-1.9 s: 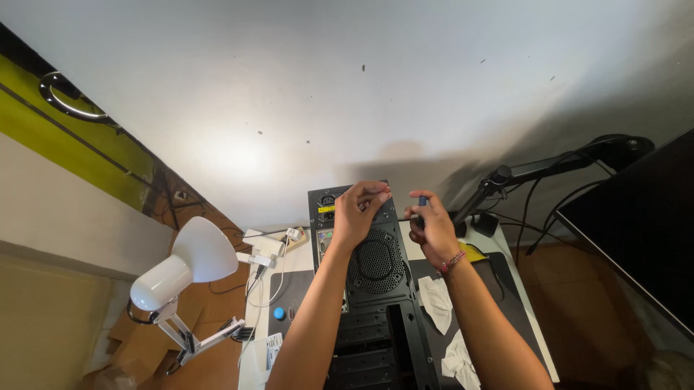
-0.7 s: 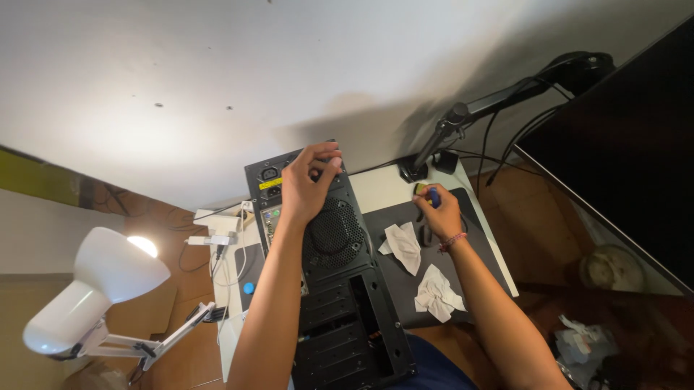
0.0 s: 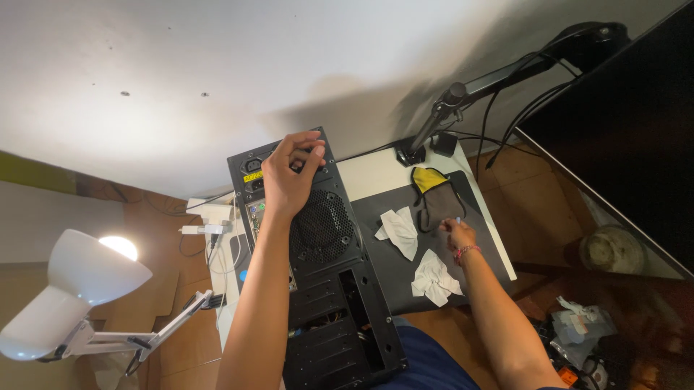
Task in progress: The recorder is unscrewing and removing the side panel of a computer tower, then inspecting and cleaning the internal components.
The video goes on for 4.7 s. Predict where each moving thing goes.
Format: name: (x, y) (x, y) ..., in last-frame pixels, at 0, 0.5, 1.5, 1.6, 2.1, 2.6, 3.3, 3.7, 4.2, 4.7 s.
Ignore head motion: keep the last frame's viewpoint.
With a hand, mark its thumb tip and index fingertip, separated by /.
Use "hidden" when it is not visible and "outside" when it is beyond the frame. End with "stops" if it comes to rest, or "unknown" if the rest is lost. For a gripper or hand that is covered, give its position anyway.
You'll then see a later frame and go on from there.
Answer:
blue-handled screwdriver: (458, 222) (416, 203) (240, 310) (241, 308) (230, 310) (224, 309) (234, 293) (308, 224) (345, 220) (345, 211)
flat plastic package with white label: (255, 320) (255, 320) (255, 320) (255, 320) (255, 320) (252, 332) (233, 344) (240, 336) stops
left hand: (319, 149)/(316, 135) (314, 164)/(312, 155) (177, 357)/(177, 351) (187, 365)/(188, 360) (242, 372)/(243, 373) (256, 353)/(256, 354) (229, 360)/(227, 355) (177, 341)/(198, 321) (246, 258)/(207, 233) (237, 252)/(226, 225)
right hand: (448, 220)/(444, 223) (399, 204)/(396, 204) (219, 318)/(224, 313) (219, 316)/(228, 311) (208, 316)/(220, 310) (202, 316)/(214, 310) (214, 300)/(224, 294) (302, 221)/(291, 221) (318, 224)/(319, 194) (329, 215)/(324, 190)

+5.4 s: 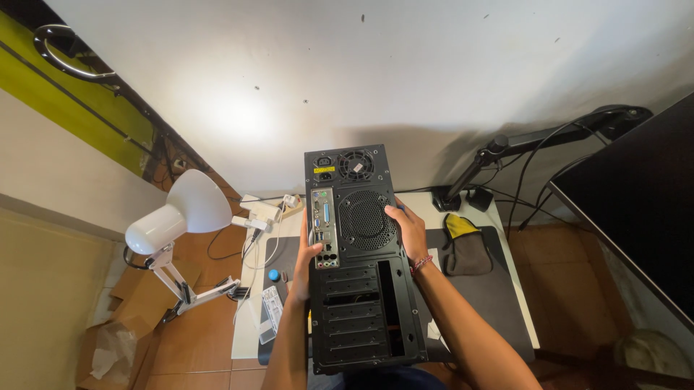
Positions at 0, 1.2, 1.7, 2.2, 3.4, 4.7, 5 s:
black computer tower: (360, 257) (363, 257) (362, 254) (358, 243) stops
blue-handled screwdriver: hidden hidden (409, 216) (442, 232) (432, 278) hidden (433, 293)
left hand: (316, 244)/(308, 210) (316, 254)/(304, 206) (346, 238)/(319, 189) (403, 259)/(410, 237) (400, 259)/(407, 236) (424, 305)/(425, 288) (417, 297)/(417, 284)
right hand: (391, 209)/(387, 197) (392, 216)/(389, 218) (393, 213)/(390, 203) (437, 239)/(427, 223) (419, 287)/(425, 275) (418, 291)/(441, 286) (420, 285)/(426, 280)

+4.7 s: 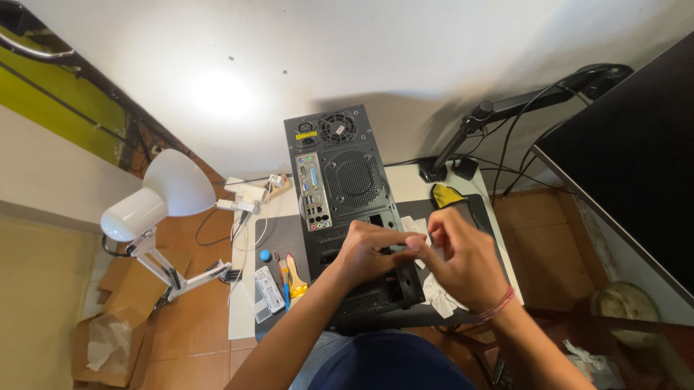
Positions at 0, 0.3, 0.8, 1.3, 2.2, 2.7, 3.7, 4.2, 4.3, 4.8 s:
left hand: (416, 254)/(416, 238) (409, 249)/(408, 236) (405, 258)/(411, 232) (394, 244)/(397, 234) (401, 250)/(408, 238) (395, 219)/(402, 201) (429, 248)/(429, 237) (409, 242)/(410, 231) (395, 229)/(397, 216) (392, 242)/(394, 215)
right hand: (410, 240)/(431, 234) (411, 232)/(416, 228) (411, 225)/(413, 207) (399, 224)/(393, 209) (424, 225)/(429, 257) (420, 222)/(428, 256) (415, 260)/(419, 225) (418, 255)/(427, 244) (414, 258)/(429, 249) (413, 263)/(420, 257)

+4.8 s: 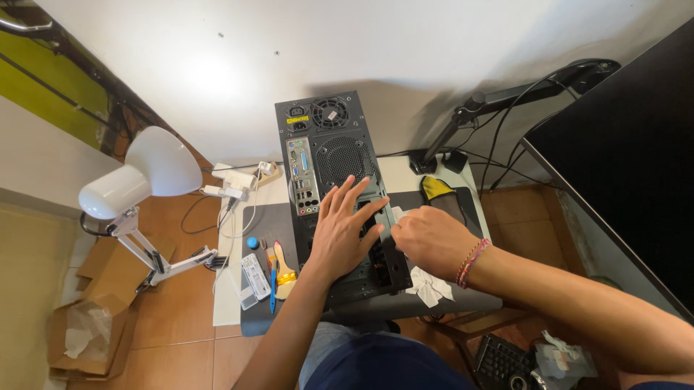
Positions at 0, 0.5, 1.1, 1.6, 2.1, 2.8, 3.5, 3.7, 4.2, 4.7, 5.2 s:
left hand: (381, 226)/(384, 199) (383, 233)/(391, 205) (394, 249)/(396, 232) (402, 245)/(405, 222) (401, 243)/(405, 224) (403, 247)/(403, 227) stops
right hand: (401, 248)/(408, 242) (408, 247)/(411, 243) (400, 253)/(396, 241) (393, 229)/(419, 235) (415, 234)/(403, 228) (409, 238)/(403, 231) (405, 236)/(398, 221) (405, 240)/(385, 213) (403, 237)/(405, 226) (402, 232)/(409, 216) (401, 238)/(405, 211)

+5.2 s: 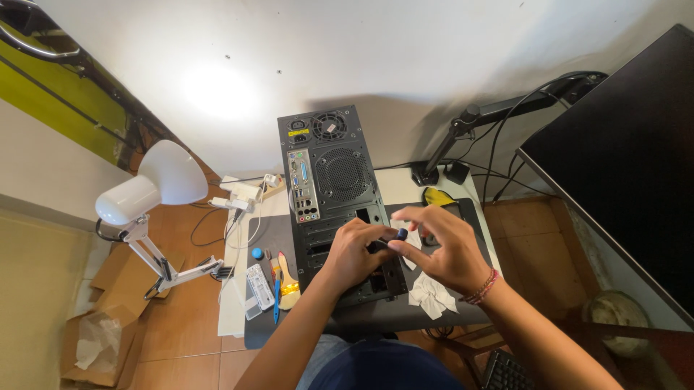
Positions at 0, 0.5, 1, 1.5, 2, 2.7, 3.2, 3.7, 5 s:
blue-handled screwdriver: (400, 235) (402, 232) (400, 238) (402, 236) (403, 232) (401, 234) (406, 231) (419, 229) (351, 188)
left hand: (400, 254)/(396, 240) (398, 252)/(395, 236) (396, 256)/(394, 245) (394, 256)/(396, 243) (394, 254)/(394, 237) (395, 256)/(390, 242) (397, 254)/(397, 236) (399, 253)/(402, 236) (234, 285)/(237, 279)
right hand: (393, 243)/(397, 217) (405, 241)/(397, 221) (404, 246)/(399, 230) (403, 246)/(401, 227) (400, 237)/(403, 221) (396, 241)/(396, 221) (398, 246)/(405, 214) (413, 240)/(424, 212) (349, 202)/(353, 165)

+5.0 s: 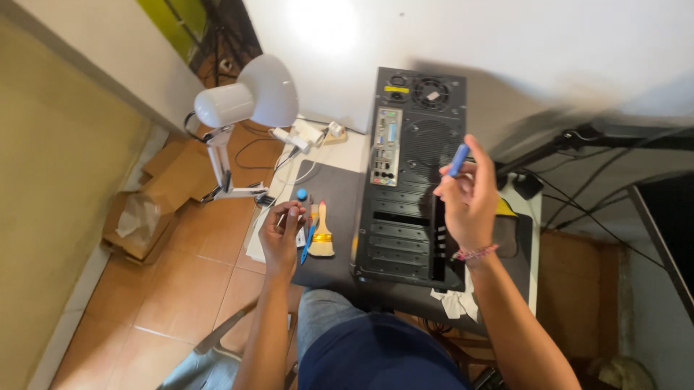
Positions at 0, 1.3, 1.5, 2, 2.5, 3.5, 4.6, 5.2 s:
blue-handled screwdriver: (457, 165) (441, 144) (445, 145) (447, 136) (459, 133) (528, 151) (495, 271) (572, 248)
flat plastic package with white label: (298, 234) (298, 234) (292, 217) (292, 214) (294, 212) (292, 222) stops
left hand: (292, 209)/(295, 205) (287, 232)/(287, 232) (297, 234)/(297, 229) (304, 226)/(304, 228) (307, 221)/(306, 220) (356, 158)/(354, 149) (504, 199)/(511, 178) (504, 200)/(515, 172)
right hand: (448, 178)/(471, 141) (457, 177)/(474, 140) (460, 177)/(478, 141) (460, 176)/(478, 140) (465, 178)/(482, 142) (497, 180)/(524, 151) (478, 278)/(486, 276) (500, 205)/(493, 194)

